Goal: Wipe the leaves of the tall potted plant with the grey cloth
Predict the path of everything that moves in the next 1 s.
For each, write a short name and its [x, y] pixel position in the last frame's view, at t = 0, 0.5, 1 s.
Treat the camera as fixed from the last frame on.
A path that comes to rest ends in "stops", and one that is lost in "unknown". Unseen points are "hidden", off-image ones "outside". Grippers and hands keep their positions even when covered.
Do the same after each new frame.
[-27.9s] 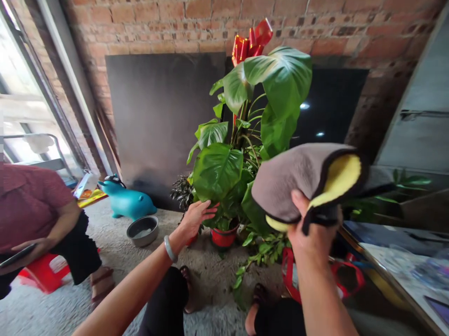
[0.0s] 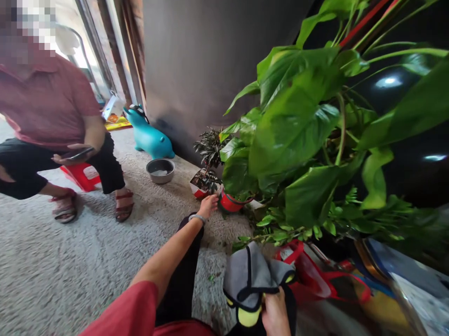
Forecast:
tall leafy plant in red pot: [295, 131] [289, 138] [285, 143]

